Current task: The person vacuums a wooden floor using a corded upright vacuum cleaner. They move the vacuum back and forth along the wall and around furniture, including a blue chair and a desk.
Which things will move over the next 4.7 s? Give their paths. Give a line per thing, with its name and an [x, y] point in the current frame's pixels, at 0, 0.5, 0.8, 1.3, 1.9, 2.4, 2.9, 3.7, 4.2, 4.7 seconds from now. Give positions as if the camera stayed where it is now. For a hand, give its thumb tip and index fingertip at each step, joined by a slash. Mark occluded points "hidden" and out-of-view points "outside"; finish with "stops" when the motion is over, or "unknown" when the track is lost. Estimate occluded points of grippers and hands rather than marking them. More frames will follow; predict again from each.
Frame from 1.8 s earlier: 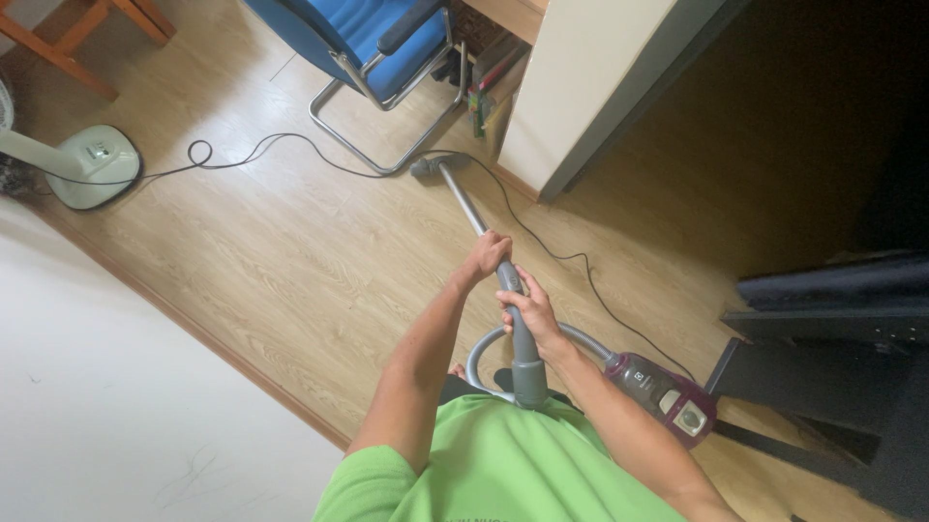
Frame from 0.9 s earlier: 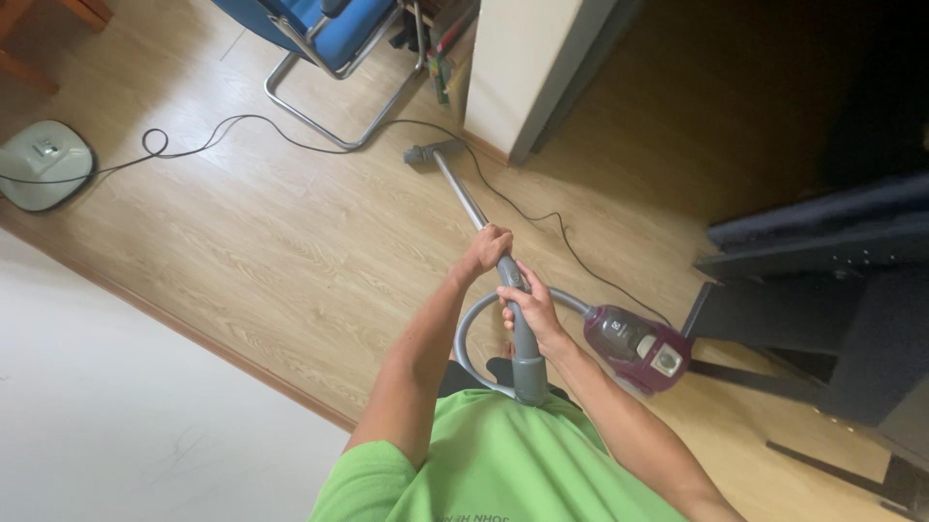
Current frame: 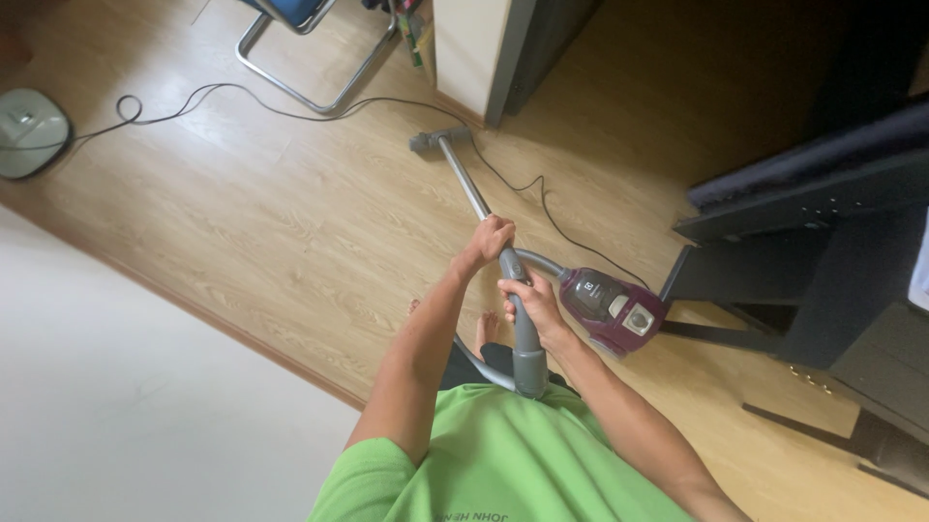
vacuum cleaner with grey wand: [482, 210] [454, 216] [444, 217] [394, 210] [328, 250] [281, 297] [254, 337] [232, 332] [232, 319] [240, 320]
left hand: [513, 237]/[505, 239] [489, 237]/[482, 241] [479, 229]/[479, 240] [433, 210]/[439, 223] [369, 243]/[379, 252] [324, 279]/[338, 289] [296, 311]/[315, 319] [274, 305]/[293, 311] [277, 291]/[295, 299] [283, 293]/[301, 301]
right hand: [502, 283]/[504, 276] [483, 290]/[484, 283] [478, 289]/[478, 282] [437, 272]/[433, 245] [371, 308]/[357, 265] [325, 353]/[303, 317] [301, 388]/[279, 357] [280, 377]/[258, 345] [282, 363]/[260, 331] [287, 365]/[267, 333]

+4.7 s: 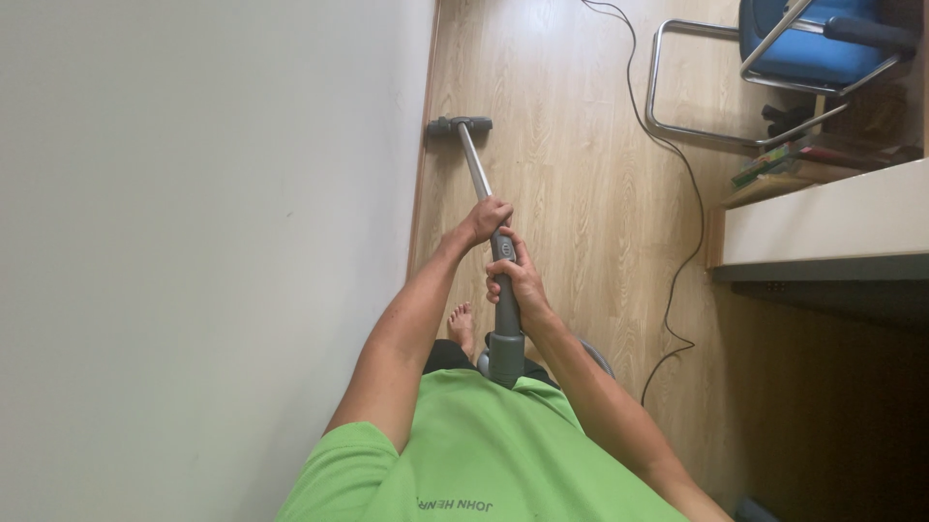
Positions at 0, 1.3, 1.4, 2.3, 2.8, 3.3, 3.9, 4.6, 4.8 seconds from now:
vacuum cleaner with grey wand: [485, 193] [482, 234] [482, 237] [467, 279] [470, 270] [473, 265] [506, 284] [532, 260] [533, 251]
left hand: [509, 209]/[505, 226] [504, 249]/[501, 264] [502, 252]/[499, 268] [487, 298]/[482, 312] [488, 294]/[483, 304] [492, 291]/[489, 291] [522, 305]/[517, 316] [547, 281]/[541, 292] [548, 272]/[543, 282]
right hand: [492, 269]/[500, 230] [484, 308]/[494, 271] [483, 310]/[493, 274] [471, 342]/[476, 319] [489, 307]/[471, 310] [483, 290]/[473, 304] [515, 315]/[504, 325] [541, 289]/[529, 298] [545, 279]/[533, 287]

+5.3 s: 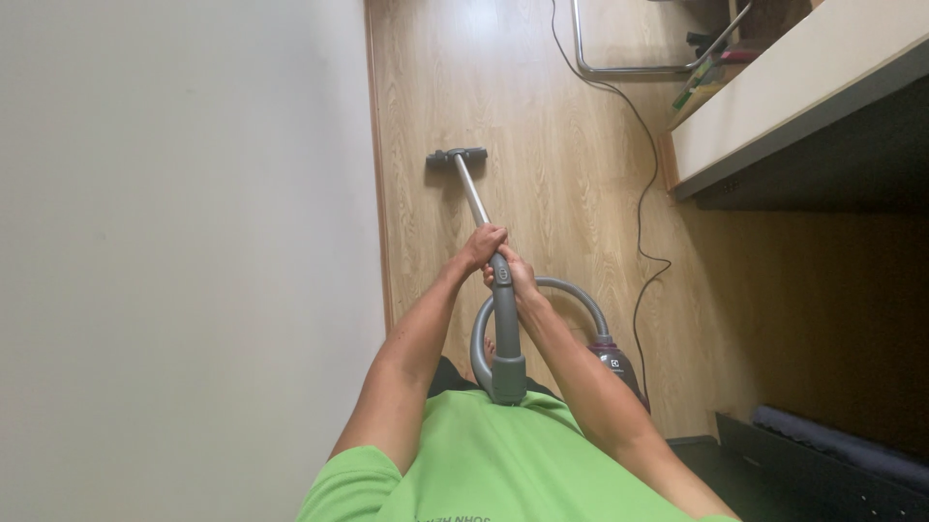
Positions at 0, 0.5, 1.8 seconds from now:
vacuum cleaner with grey wand: [482, 219] [496, 196] [516, 169]
left hand: [505, 236]/[502, 244] [516, 211]/[514, 224] [543, 187]/[536, 201]
right hand: [500, 243]/[491, 254] [512, 222]/[503, 231] [540, 201]/[526, 204]

